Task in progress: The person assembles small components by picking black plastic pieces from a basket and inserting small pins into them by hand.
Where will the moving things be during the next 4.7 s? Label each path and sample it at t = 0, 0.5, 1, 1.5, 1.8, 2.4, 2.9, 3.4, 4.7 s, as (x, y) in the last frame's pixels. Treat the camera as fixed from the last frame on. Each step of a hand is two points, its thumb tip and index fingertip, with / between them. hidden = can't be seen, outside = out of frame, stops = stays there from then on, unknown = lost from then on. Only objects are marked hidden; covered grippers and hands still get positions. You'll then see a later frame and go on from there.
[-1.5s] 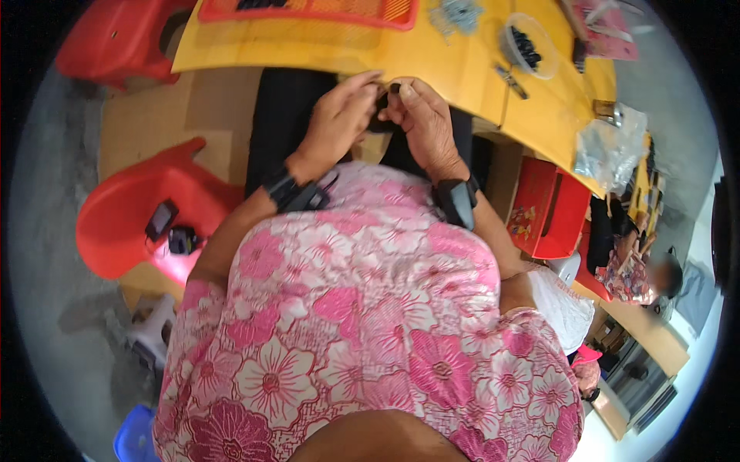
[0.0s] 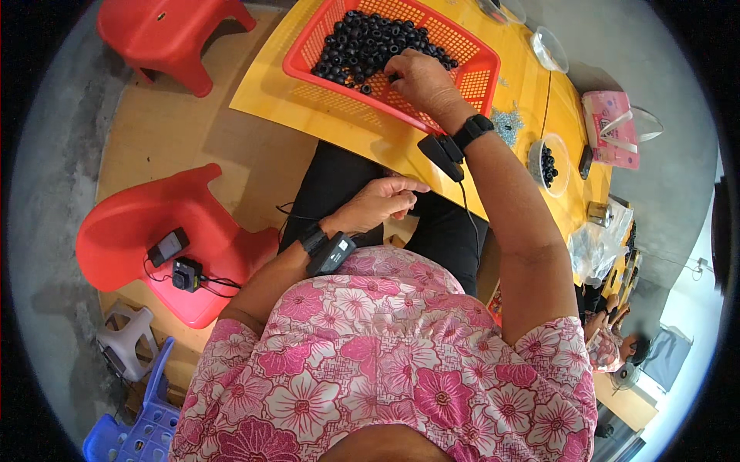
round black plastic shell: hidden (437, 148) (421, 199) (420, 200) (415, 212) (417, 205) (418, 204) (423, 207) (425, 205)
left hand: (415, 199)/(427, 193) (403, 188)/(417, 187) (413, 196)/(415, 201) (411, 194)/(417, 194) (411, 206)/(418, 208) (412, 203)/(417, 204) (412, 205)/(417, 204) (419, 211)/(423, 205) (421, 209)/(425, 204)
right hand: (399, 79)/(392, 68) (434, 157)/(442, 145) (417, 207)/(422, 195) (420, 210)/(423, 197) (415, 219)/(424, 211) (489, 162)/(494, 157) (482, 166)/(487, 166) (450, 203)/(446, 198) (440, 206)/(432, 196)

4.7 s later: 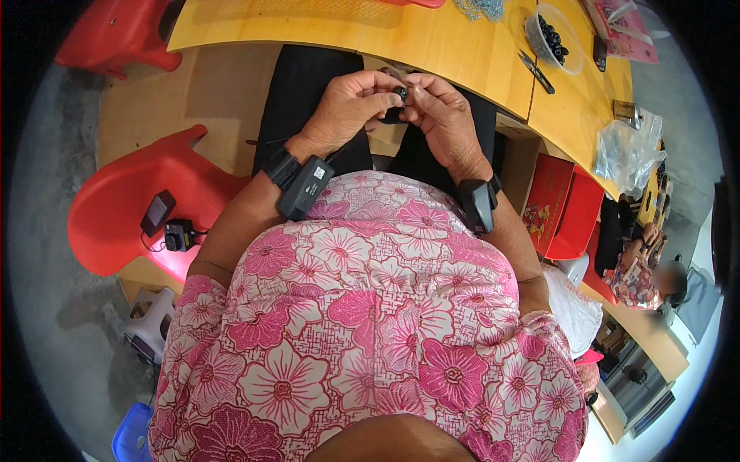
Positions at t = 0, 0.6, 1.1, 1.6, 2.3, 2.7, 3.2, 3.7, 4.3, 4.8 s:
small black plastic insert: hidden hidden hidden outside (420, 95) (417, 96) (415, 97) (415, 98) stops
right hand: (416, 90)/(405, 81) (435, 2)/outside outside outside (430, 96)/(421, 86) (424, 100)/(417, 86) (423, 99)/(416, 86) (421, 102)/(415, 90) stops

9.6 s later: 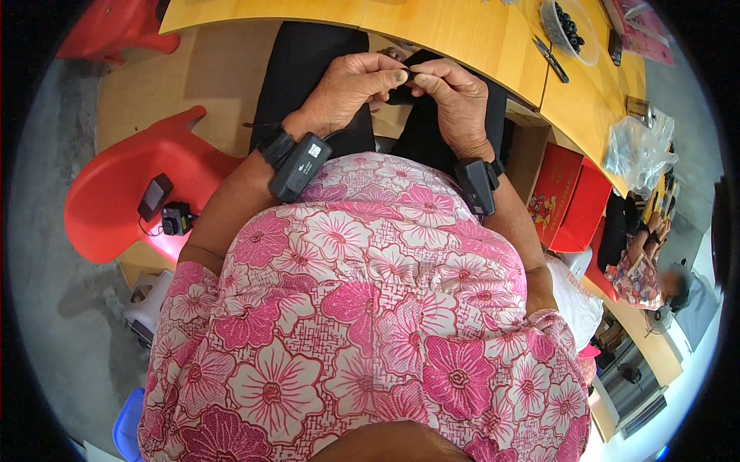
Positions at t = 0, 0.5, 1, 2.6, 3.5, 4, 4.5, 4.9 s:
left hand: (398, 76)/(403, 78) (397, 73)/(401, 75) (397, 72)/(401, 75) (403, 82)/(408, 78) (404, 85)/(412, 70) (414, 96)/(420, 66) (411, 88)/(421, 65) (393, 74)/(407, 64)
right hand: (418, 78)/(415, 72) (419, 72)/(413, 67) (416, 74)/(414, 67) (430, 76)/(409, 80) (427, 74)/(405, 78) (410, 92)/(406, 71) (409, 90)/(406, 71) (397, 94)/(402, 72)

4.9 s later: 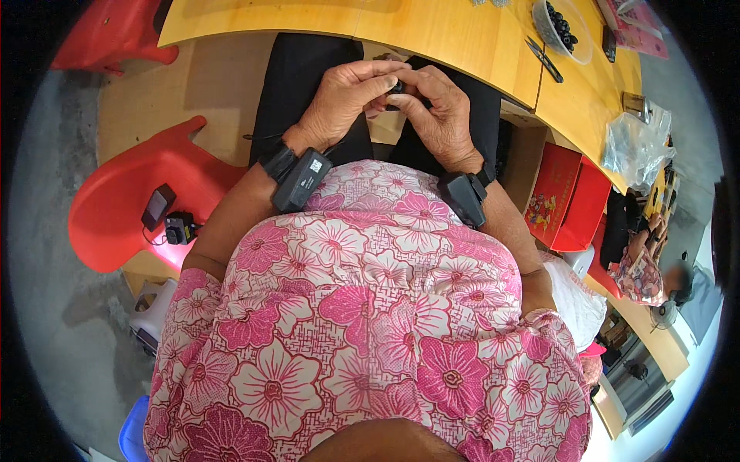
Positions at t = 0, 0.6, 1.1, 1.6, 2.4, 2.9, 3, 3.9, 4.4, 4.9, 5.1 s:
round black plastic shell: (397, 87) (399, 85) (398, 86) (397, 85) (398, 90) (404, 76) (434, 65) hidden hidden hidden hidden
small black plastic insert: (399, 85) (399, 85) (398, 86) (398, 87) (398, 90) (404, 76) (434, 65) hidden hidden hidden hidden
left hand: (387, 81)/(400, 70) (405, 96)/(414, 73) (408, 102)/(412, 74) (391, 82)/(406, 73) (406, 101)/(410, 77) (395, 82)/(405, 65) (387, 78)/(400, 65) (403, 85)/(418, 77) stops
right hand: (391, 101)/(395, 79) (401, 96)/(397, 77) (404, 97)/(396, 76) (394, 96)/(390, 76) (400, 98)/(395, 84) (408, 85)/(409, 73) (433, 74)/(438, 63) outside outside outside outside

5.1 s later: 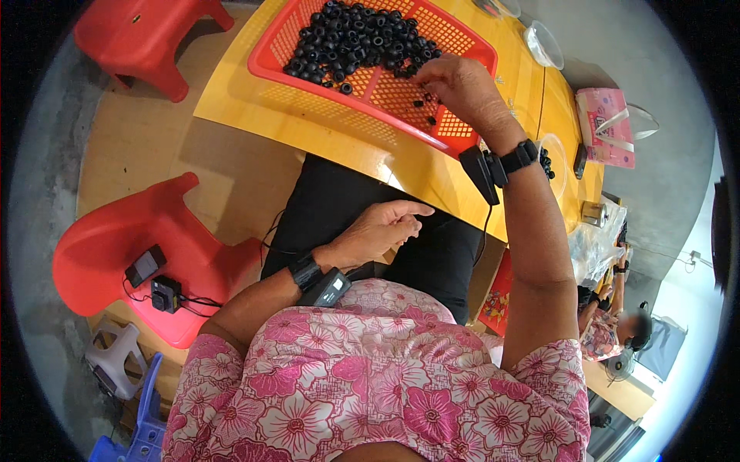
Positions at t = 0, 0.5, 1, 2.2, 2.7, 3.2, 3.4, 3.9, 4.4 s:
round black plastic shell: hidden hidden (426, 90) (416, 218) (411, 213) (412, 212) (413, 209) (405, 215) (409, 214)
left hand: (419, 225)/(430, 216) (419, 225)/(430, 216) (417, 226)/(428, 215) (409, 215)/(412, 214) (403, 208)/(410, 219) (398, 204)/(409, 214) (399, 203)/(411, 211) (400, 211)/(408, 211) (403, 213)/(410, 212)
right hand: (430, 87)/(418, 77) (422, 94)/(411, 84) (433, 91)/(424, 78) (418, 228)/(423, 214) (413, 223)/(417, 206) (411, 223)/(417, 205) (413, 221)/(419, 202) (443, 201)/(447, 189) (480, 161)/(483, 156)

